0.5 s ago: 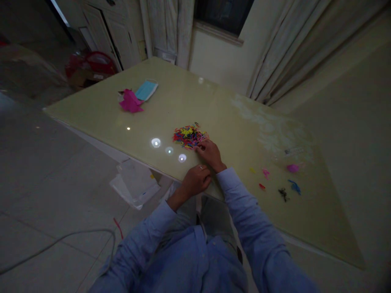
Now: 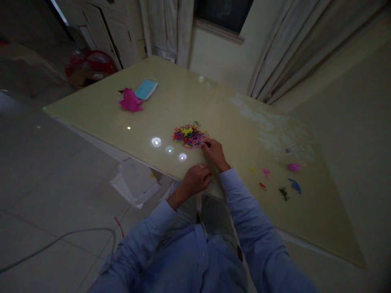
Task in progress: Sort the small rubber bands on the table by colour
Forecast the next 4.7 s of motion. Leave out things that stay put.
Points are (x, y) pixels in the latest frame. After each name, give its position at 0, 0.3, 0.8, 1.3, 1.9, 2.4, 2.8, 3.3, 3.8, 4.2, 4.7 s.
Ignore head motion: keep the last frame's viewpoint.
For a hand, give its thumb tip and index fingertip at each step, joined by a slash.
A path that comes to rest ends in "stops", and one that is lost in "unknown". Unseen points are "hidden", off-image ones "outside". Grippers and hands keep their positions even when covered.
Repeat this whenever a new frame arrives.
blue rubber band: (202, 143) (205, 143) (209, 143) (247, 160) (300, 189) (297, 187) hidden hidden hidden hidden hidden
left hand: (208, 175)/(209, 178) (208, 175)/(210, 177) (208, 175)/(210, 177) (206, 171)/(208, 173) (205, 169)/(205, 169) (204, 169)/(204, 169) (205, 168)/(206, 166) (180, 146)/(178, 145) (181, 144)/(179, 145) (176, 143)/(176, 144) (210, 155)/(204, 160)
right hand: (202, 144)/(201, 146) (203, 141)/(206, 144) (210, 145)/(212, 147) (252, 166)/(247, 166) (305, 191)/(300, 191) (306, 191)/(300, 190) (254, 186)/(248, 183) (240, 184)/(235, 182) stops

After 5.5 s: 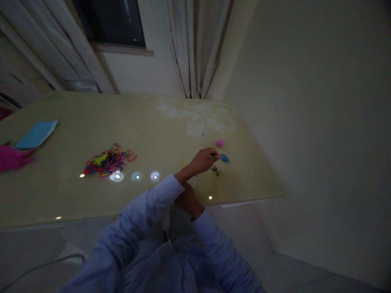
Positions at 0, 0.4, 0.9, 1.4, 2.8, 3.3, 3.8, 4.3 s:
left hand: (219, 157)/(217, 160) (220, 157)/(219, 158) (211, 156)/(213, 152) (150, 179)/(154, 184) (129, 192)/(134, 196) stops

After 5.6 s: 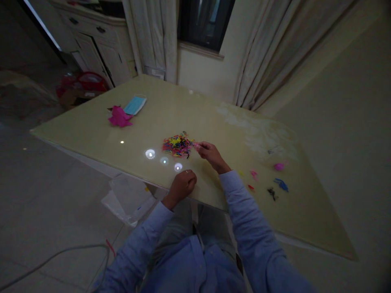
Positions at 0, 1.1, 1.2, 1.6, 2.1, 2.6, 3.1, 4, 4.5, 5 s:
pink rubber band: (197, 146) (257, 173) (257, 173) (257, 173) (254, 172) hidden hidden hidden hidden hidden
left hand: (191, 179)/(195, 183) (192, 177)/(192, 182) (192, 177)/(192, 181) (191, 177)/(192, 181) (192, 177)/(192, 181) (191, 177)/(192, 182) (179, 158)/(179, 155) (183, 154)/(182, 152) (181, 153)/(181, 153) (180, 153)/(180, 154)
right hand: (196, 146)/(197, 149) (260, 172)/(257, 175) (259, 173)/(256, 175) (259, 174)/(256, 173) (254, 174)/(255, 170) (255, 181)/(252, 180) (226, 190)/(223, 189) stops

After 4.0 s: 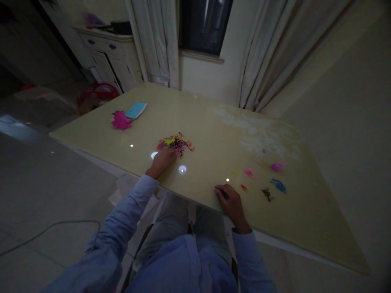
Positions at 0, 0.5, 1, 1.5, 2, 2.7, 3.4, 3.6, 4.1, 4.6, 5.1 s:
pink rubber band: hidden hidden hidden hidden (172, 151) (233, 170) (248, 172) (249, 172) hidden hidden hidden
left hand: (177, 154)/(177, 152) (175, 153)/(176, 153) (173, 152)/(174, 153) (174, 156)/(175, 156) (174, 152)/(173, 154) (237, 169)/(232, 172) (247, 170)/(245, 173) (247, 169)/(250, 170) (201, 173)/(202, 174) (191, 178)/(191, 179) (191, 177)/(189, 179)
right hand: (217, 189)/(215, 189) (217, 190)/(215, 188) (217, 189)/(215, 189) (217, 190)/(215, 189) (217, 190)/(215, 189) (217, 190)/(214, 189) (214, 193)/(210, 191) (214, 192)/(211, 191) (217, 188)/(215, 187) (188, 161)/(189, 157) (187, 159)/(186, 157)

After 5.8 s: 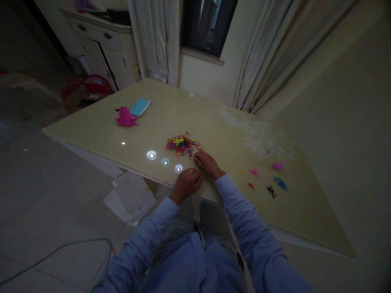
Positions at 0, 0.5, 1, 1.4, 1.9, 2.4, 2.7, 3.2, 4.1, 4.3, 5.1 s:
yellow rubber band: (194, 156) (224, 166) (246, 171) (241, 169) (243, 171) hidden hidden hidden hidden hidden hidden
left hand: (201, 176)/(199, 178) (200, 176)/(200, 176) (200, 175)/(199, 175) (199, 174)/(198, 175) (196, 171)/(197, 171) (178, 158)/(173, 158) (175, 157)/(173, 159) (177, 156)/(176, 156) (180, 157)/(180, 156) stops
right hand: (195, 158)/(193, 160) (225, 167)/(223, 169) (245, 171)/(243, 174) (243, 169)/(240, 170) (228, 183)/(224, 183) unknown

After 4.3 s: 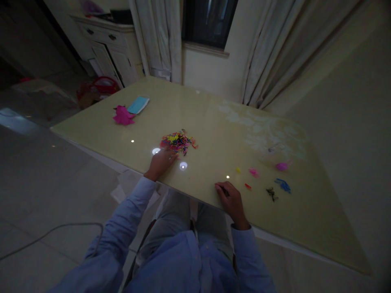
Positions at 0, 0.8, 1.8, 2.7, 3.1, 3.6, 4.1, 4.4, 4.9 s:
pink rubber band: hidden (173, 148) (216, 164) (251, 169) (252, 170) hidden hidden hidden hidden
left hand: (176, 155)/(175, 154) (176, 156)/(176, 153) (218, 165)/(215, 168) (251, 167)/(251, 170) (251, 164)/(253, 166) (250, 164)/(253, 164) (203, 171)/(206, 171) (193, 174)/(197, 174) (194, 175)/(198, 175)
right hand: (217, 186)/(215, 186) (217, 186)/(215, 186) (217, 187)/(214, 188) (213, 190)/(210, 189) (214, 190)/(210, 189) (215, 189)/(212, 188) (218, 186)/(216, 187) (212, 170)/(210, 167) (189, 145)/(188, 144)

